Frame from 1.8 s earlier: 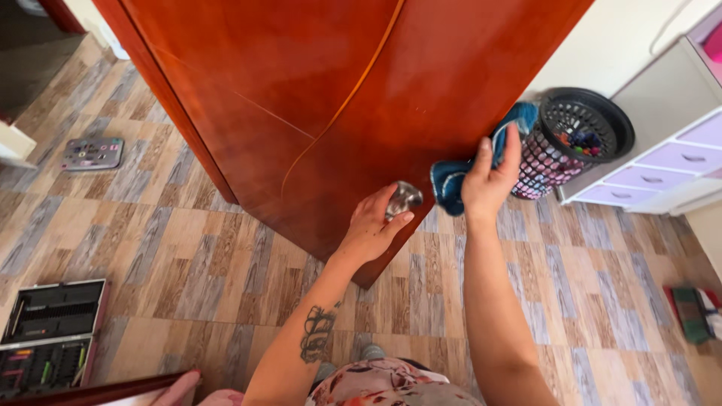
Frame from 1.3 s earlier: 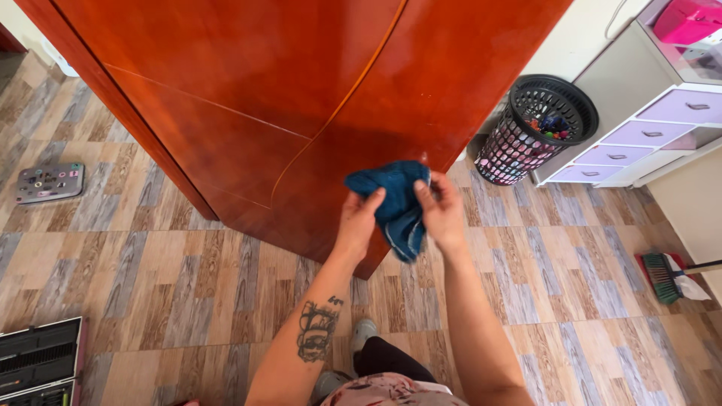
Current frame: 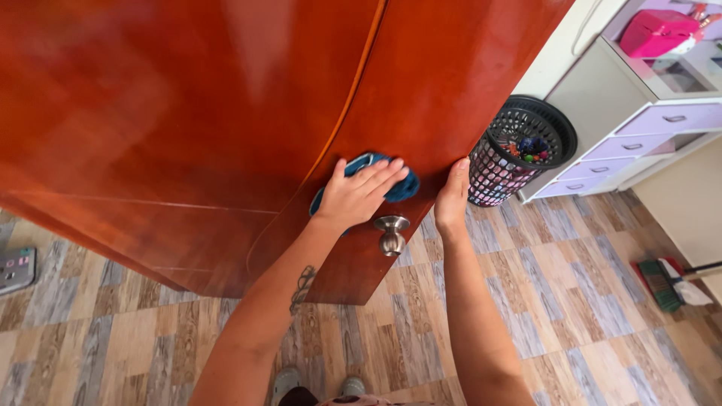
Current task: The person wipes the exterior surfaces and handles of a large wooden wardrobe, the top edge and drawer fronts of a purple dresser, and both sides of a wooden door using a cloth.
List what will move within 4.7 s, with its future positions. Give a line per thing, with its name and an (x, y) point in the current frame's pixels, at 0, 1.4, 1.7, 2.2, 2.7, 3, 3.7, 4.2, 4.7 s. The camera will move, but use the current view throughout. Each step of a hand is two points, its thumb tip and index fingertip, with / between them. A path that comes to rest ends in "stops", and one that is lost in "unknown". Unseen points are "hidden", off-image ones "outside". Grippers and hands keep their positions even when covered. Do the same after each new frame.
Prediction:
blue cloth: (370, 178) (456, 110) (403, 186) (481, 35) (419, 148) (470, 43) (452, 150) (409, 192) (358, 208)
reddish-brown wooden door: (259, 152) (254, 121) (267, 135) (256, 118) (252, 118) (251, 112) (260, 120) (261, 143) (252, 154)
left hand: (383, 187)/(403, 167) (465, 121)/(493, 89) (409, 193)/(436, 178) (486, 24)/outside (412, 158)/(450, 139) (474, 71)/(518, 15) (446, 171)/(467, 138) (402, 198)/(423, 185) (348, 220)/(357, 216)
right hand: (465, 161)/(451, 144) (477, 157)/(457, 135) (480, 157)/(454, 136) (470, 155)/(454, 137) (470, 150)/(450, 138) (467, 147)/(453, 136) (474, 160)/(457, 141) (471, 145)/(448, 127) (464, 158)/(445, 145)

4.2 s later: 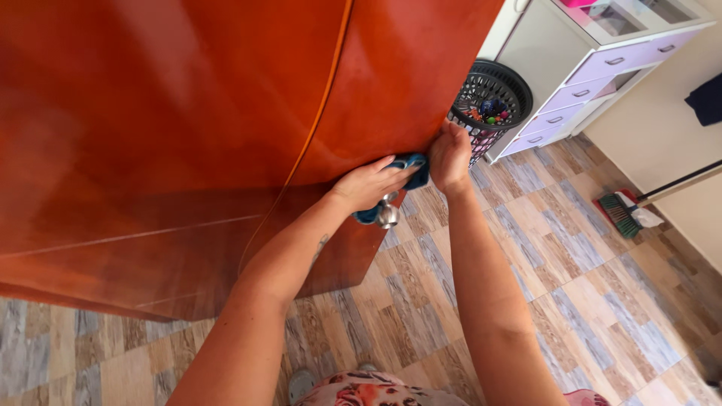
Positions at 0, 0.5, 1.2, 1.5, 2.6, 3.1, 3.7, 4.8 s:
blue cloth: (395, 180) (346, 205) (359, 272) (362, 276) (324, 164) (326, 159) (353, 174) (304, 155)
reddish-brown wooden door: (231, 158) (223, 171) (227, 185) (231, 192) (219, 156) (210, 142) (215, 137) (207, 154)
left hand: (389, 187)/(408, 171) (339, 220)/(347, 213) (351, 251)/(357, 248) (334, 262)/(333, 252) (286, 198)/(296, 173) (290, 179)/(294, 157) (296, 171)/(291, 151) (274, 202)/(266, 189)
right hand: (452, 123)/(425, 108) (445, 136)/(423, 126) (370, 260)/(368, 251) (372, 267)/(368, 264) (315, 177)/(323, 169) (301, 172)/(315, 167) (342, 174)/(363, 172) (288, 158)/(304, 145)

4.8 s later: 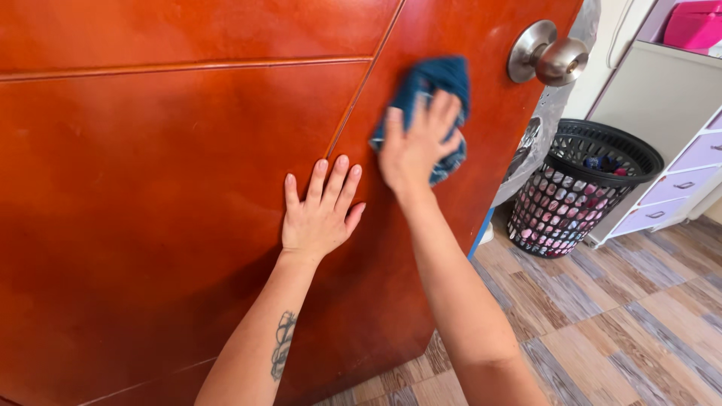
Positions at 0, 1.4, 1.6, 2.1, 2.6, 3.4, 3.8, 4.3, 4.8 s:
blue cloth: (426, 111) (440, 53) (339, 67) (443, 39) (461, 184) (437, 305) (371, 367) (365, 372) (379, 368)
reddish-brown wooden door: (259, 130) (245, 136) (240, 132) (234, 130) (270, 199) (301, 297) (293, 317) (294, 330) (293, 335)
left hand: (361, 202)/(356, 164) (351, 212)/(337, 178) (354, 213)/(340, 178) (357, 204)/(341, 166) (360, 232)/(352, 207) (365, 302)/(374, 288) (370, 310)/(379, 298) (365, 336)/(377, 324) (359, 339)/(371, 328)
right hand: (398, 114)/(428, 94) (396, 66)/(426, 30) (304, 101)/(308, 52) (394, 49)/(424, 5) (434, 186)/(470, 172) (428, 305)/(441, 301) (384, 357)/(376, 353) (367, 366)/(356, 361) (384, 361)/(379, 355)

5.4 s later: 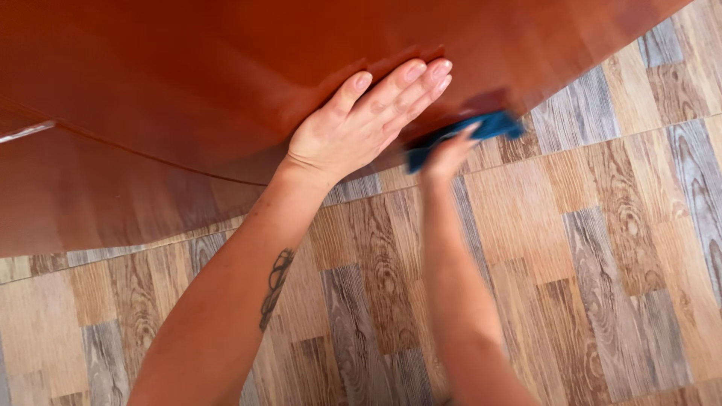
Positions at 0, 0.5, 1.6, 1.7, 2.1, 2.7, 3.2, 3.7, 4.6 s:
blue cloth: (465, 134) (376, 173) (332, 182) (324, 185) (347, 191) (355, 202) (422, 337) hidden hidden
reddish-brown wooden door: (259, 85) (240, 92) (263, 120) (259, 122) (266, 118) (258, 137) (227, 57) stops
left hand: (395, 107)/(427, 78) (391, 106)/(426, 76) (281, 190)/(293, 162) (284, 192)/(292, 164) (277, 198)/(291, 165) (280, 201)/(290, 166) (316, 299)/(342, 292) unknown
right hand: (474, 123)/(470, 112) (398, 153)/(369, 139) (345, 169)/(322, 156) (338, 174)/(316, 158) (364, 164)/(340, 153) (368, 180)/(344, 182) (479, 291)/(430, 280) unknown

